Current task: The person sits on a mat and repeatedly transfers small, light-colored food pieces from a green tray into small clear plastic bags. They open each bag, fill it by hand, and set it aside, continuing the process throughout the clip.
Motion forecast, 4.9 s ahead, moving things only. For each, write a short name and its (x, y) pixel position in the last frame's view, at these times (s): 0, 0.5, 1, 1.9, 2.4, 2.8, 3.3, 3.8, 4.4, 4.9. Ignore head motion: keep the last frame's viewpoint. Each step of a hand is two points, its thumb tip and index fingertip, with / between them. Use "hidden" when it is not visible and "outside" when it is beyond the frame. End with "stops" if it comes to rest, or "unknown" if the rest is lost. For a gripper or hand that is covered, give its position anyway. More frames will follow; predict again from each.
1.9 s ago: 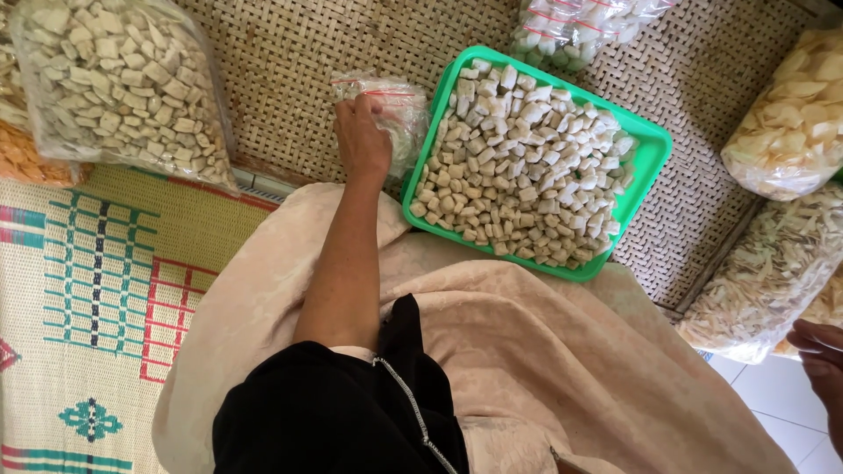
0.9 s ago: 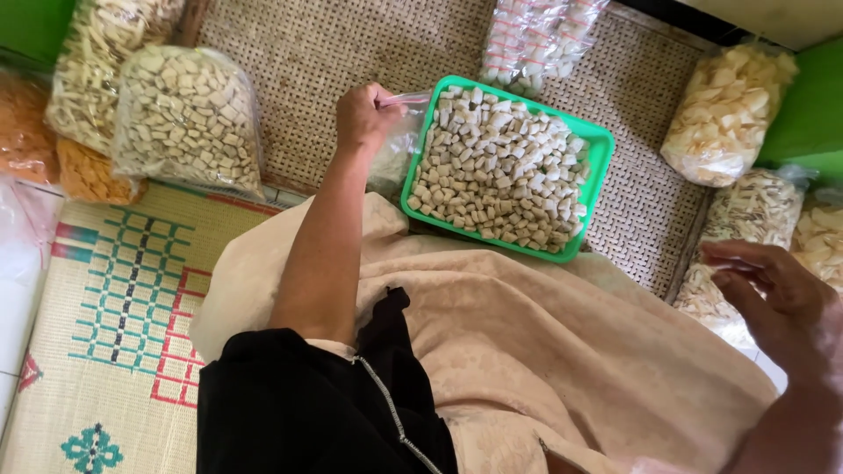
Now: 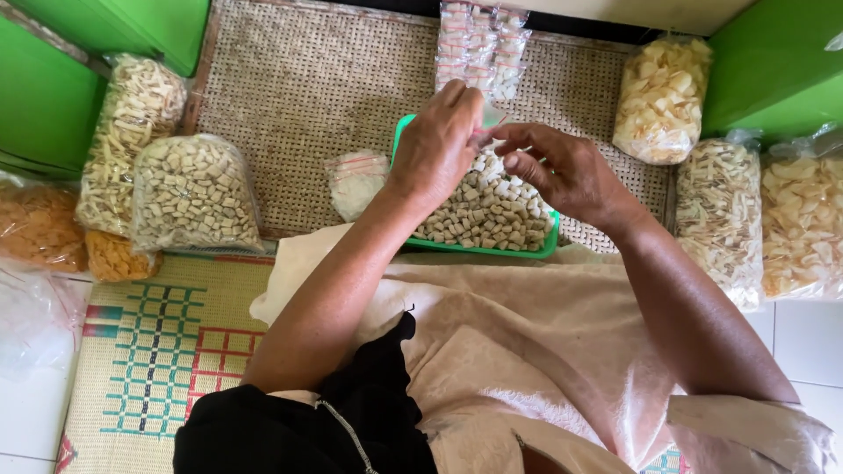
small clear zip bag with red seal: (483, 121) (540, 108) (549, 123) (509, 157) (497, 132) (490, 125) (481, 116) (482, 115) (485, 126) (496, 147)
small pale food piece: hidden hidden hidden hidden hidden hidden hidden hidden (522, 113) (495, 120)
left hand: (481, 134)/(476, 114) (526, 131)/(510, 72) (524, 136)/(517, 131) (480, 159)/(493, 154) (456, 125)/(481, 107) unknown
right hand: (512, 164)/(493, 136) (544, 128)/(533, 120) (577, 119)/(568, 114) (515, 155)/(525, 152) (531, 135)/(525, 119) (466, 210)/(455, 213) (465, 210)/(456, 208) (472, 205)/(468, 199) (524, 122)/(521, 108) (503, 118)/(507, 118)

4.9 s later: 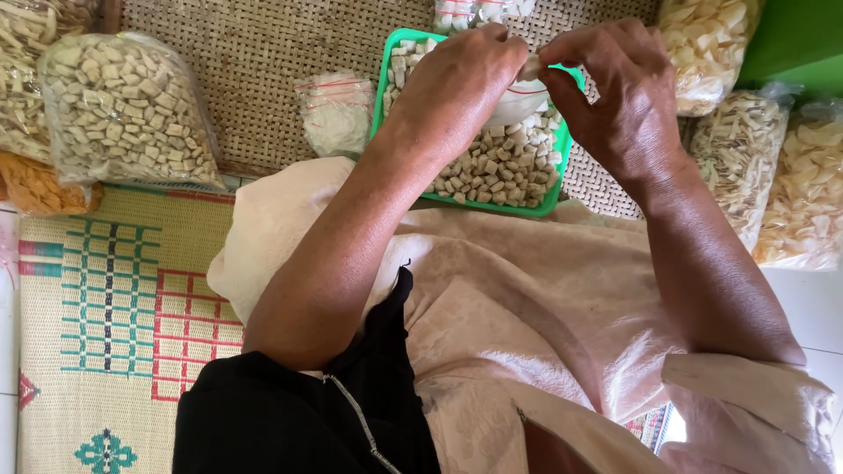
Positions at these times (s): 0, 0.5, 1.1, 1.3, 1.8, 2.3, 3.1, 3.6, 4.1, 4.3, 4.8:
small clear zip bag with red seal: (522, 97) (522, 97) (544, 79) (545, 83) (561, 72) (558, 69) (538, 62) (549, 46) (541, 62) (536, 75) (535, 116)
small pale food piece: (531, 65) (533, 76) (535, 89) hidden hidden hidden (505, 90) (511, 79) (505, 93) (503, 102) hidden
left hand: (485, 85)/(507, 73) (485, 81)/(508, 72) (507, 61)/(514, 65) (507, 63)/(518, 71) (524, 65)/(527, 67) (516, 72)/(519, 68) (453, 48)/(498, 54) (459, 28)/(493, 40) (486, 46)/(507, 44) (477, 64)/(501, 67) (487, 97)/(514, 100)
right hand: (540, 63)/(547, 64) (541, 91)/(533, 83) (551, 100)/(558, 63) (536, 93)/(537, 79) (535, 94)/(528, 70) (522, 114)/(510, 88) (502, 117)/(496, 105) (480, 136)/(470, 132) (508, 137)/(514, 128) (589, 62)/(592, 46) (558, 86)/(574, 67)

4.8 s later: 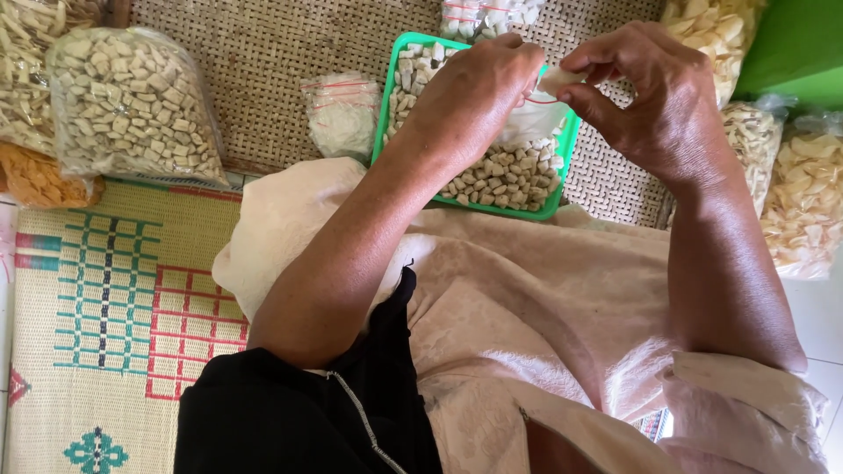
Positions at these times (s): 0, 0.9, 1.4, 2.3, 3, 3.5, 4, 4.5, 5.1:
small clear zip bag with red seal: (535, 113) (532, 121) (534, 89) (535, 84) (528, 99) (530, 101) (552, 78) (547, 76) (531, 41)
small pale food piece: hidden hidden hidden (563, 34) (542, 66) (527, 100) hidden hidden hidden
left hand: (488, 94)/(515, 96) (506, 92)/(523, 94) (476, 73)/(504, 72) (484, 70)/(507, 64) (491, 75)/(509, 80) (501, 77)/(510, 76) (513, 57)/(521, 63) (494, 47)/(536, 35) (465, 44)/(487, 37)
right hand: (558, 83)/(573, 66) (593, 125)/(543, 108) (559, 107)/(560, 108) (571, 54)/(570, 41) (547, 65)/(559, 61) (553, 81)/(559, 80) (535, 110)/(526, 74) (533, 91)/(524, 64) (555, 117)/(549, 105)

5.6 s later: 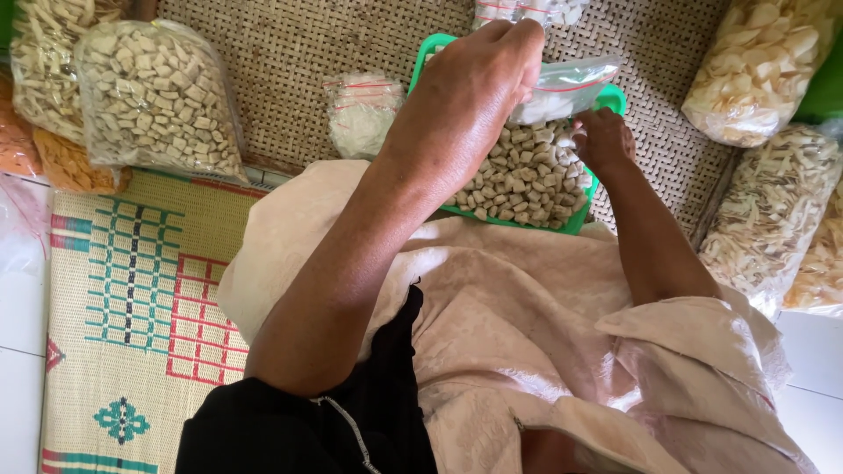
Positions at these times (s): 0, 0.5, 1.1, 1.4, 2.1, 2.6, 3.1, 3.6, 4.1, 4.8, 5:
small clear zip bag with red seal: (561, 90) (561, 94) (562, 131) (559, 143) (567, 146) (569, 112) (546, 85) (544, 82) (561, 109) (556, 131) (557, 132)
small pale food piece: hidden hidden (642, 80) (578, 126) hidden hidden hidden hidden hidden hidden hidden
small pale food piece: hidden hidden hidden hidden hidden hidden hidden (578, 130) (654, 45) (567, 118) hidden
left hand: (489, 86)/(519, 85) (502, 82)/(518, 82) (509, 106)/(534, 121) (522, 127)/(548, 119) (529, 122)/(551, 123) (523, 110)/(541, 95) (474, 79)/(505, 76) (469, 76)/(498, 74) (511, 93)/(520, 99) (521, 110)/(536, 117) (533, 111)/(538, 112)
right hand: (574, 136)/(573, 127) (575, 146)/(574, 137) (635, 83)/(671, 59) (573, 132)/(595, 112) (579, 153)/(579, 127) (597, 120)/(582, 93) (585, 121)/(587, 98) (566, 138)/(573, 127) (643, 55)/(647, 31) (566, 114)/(583, 114) (566, 121)/(577, 111)

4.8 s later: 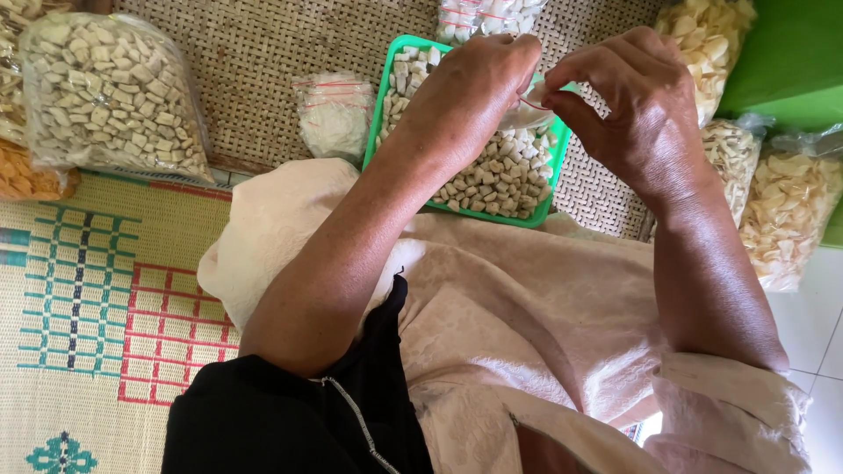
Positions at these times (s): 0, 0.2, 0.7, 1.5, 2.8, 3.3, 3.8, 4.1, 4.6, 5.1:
small clear zip bag with red seal: (527, 108) (528, 109) (531, 101) (532, 77) (507, 52) (505, 58) (505, 62) (508, 61) (527, 73) (519, 91)
small pale food piece: hidden hidden hidden hidden hidden hidden hidden (514, 141) (582, 15) (533, 63)
left hand: (494, 91)/(510, 93) (504, 91)/(511, 89) (499, 88)/(510, 87) (504, 75)/(504, 67) (452, 37)/(469, 36) (441, 62)/(474, 50) (445, 66)/(472, 54) (445, 68)/(473, 54) (468, 64)/(496, 63) (487, 67)/(504, 72)
right hand: (536, 90)/(552, 87) (537, 94)/(546, 84) (547, 102)/(545, 83) (517, 93)/(528, 49) (503, 144)/(505, 129) (516, 125)/(511, 125) (503, 148)/(502, 136) (501, 140)/(503, 135) (593, 11)/(621, 3) (532, 48)/(551, 59)

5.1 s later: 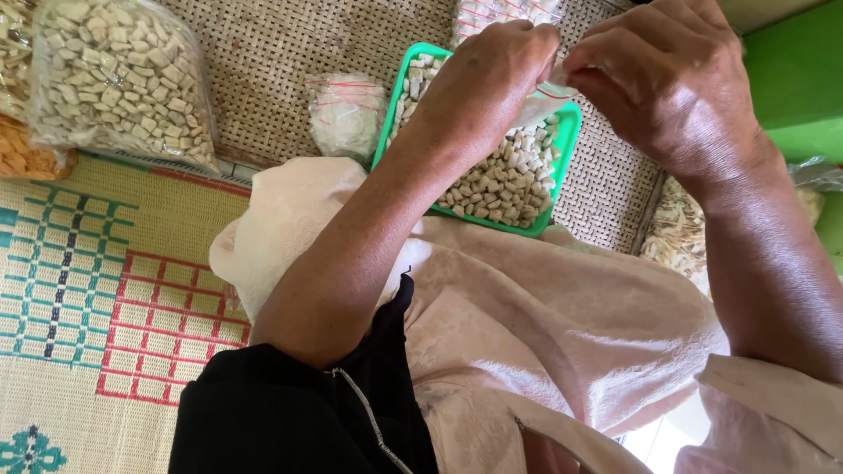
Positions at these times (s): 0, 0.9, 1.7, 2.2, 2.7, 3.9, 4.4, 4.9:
small clear zip bag with red seal: (543, 100) (541, 100) (542, 84) (521, 26) outside (550, 125) (540, 122) (542, 131)
left hand: (513, 75)/(531, 80) (522, 82)/(528, 73) (521, 68)/(531, 62) (479, 32)/(483, 33) (458, 29)/(472, 2) (532, 102)/(540, 101) (528, 107)/(535, 100) (536, 110)/(547, 108)
right hand: (560, 60)/(578, 72) (582, 88)/(565, 61) (544, 96)/(548, 62) (520, 67)/(520, 62) (484, 72)/(484, 67) (570, 112)/(589, 84) (562, 120)/(578, 106) (552, 136)/(564, 118)

